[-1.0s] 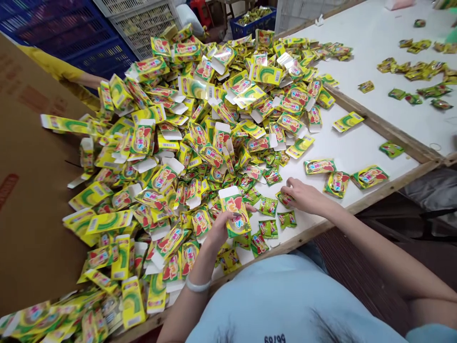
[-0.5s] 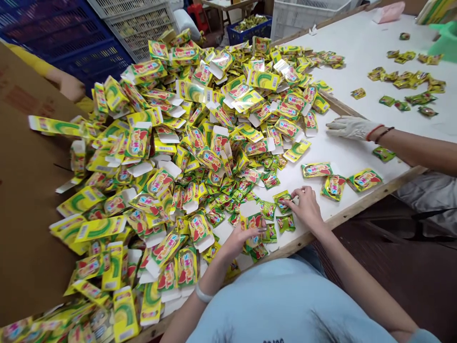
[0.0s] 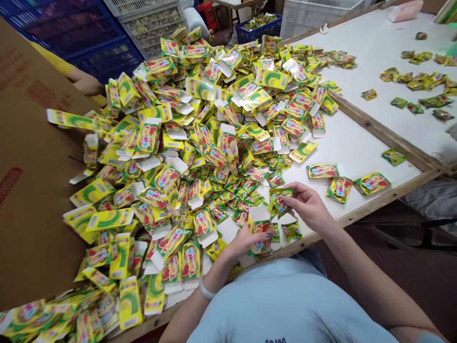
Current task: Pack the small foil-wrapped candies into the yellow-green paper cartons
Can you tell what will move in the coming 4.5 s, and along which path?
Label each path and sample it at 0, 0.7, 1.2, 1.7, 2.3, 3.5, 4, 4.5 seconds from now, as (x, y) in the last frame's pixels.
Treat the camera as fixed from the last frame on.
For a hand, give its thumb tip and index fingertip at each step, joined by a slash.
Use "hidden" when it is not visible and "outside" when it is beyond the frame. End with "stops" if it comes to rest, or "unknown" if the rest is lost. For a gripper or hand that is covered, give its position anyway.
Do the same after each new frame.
yellow-green paper carton: (261, 230) (268, 240) (277, 221) (333, 184) (333, 184) hidden hidden hidden
green foil-wrapped candy: (280, 199) (268, 230) hidden hidden hidden hidden hidden hidden
small bunch of yellow-green foil candies: hidden hidden hidden hidden hidden (271, 200) (317, 193) (328, 185)
yellow-green paper carton: hidden hidden hidden hidden (288, 161) (288, 161) (289, 157) (277, 182)
left hand: (274, 236)/(270, 234) (284, 255)/(276, 242) (288, 243)/(279, 203) (268, 151)/(267, 141) (254, 191)/(259, 183) (265, 208)/(266, 205) (286, 165)/(301, 160) (291, 194)/(284, 177)
right hand: (282, 201)/(281, 194) (275, 232)/(278, 238) (284, 223)/(283, 231) (284, 173)/(286, 163) (269, 202)/(267, 186) (277, 205)/(280, 203) (317, 194)/(315, 193) (328, 189)/(329, 184)

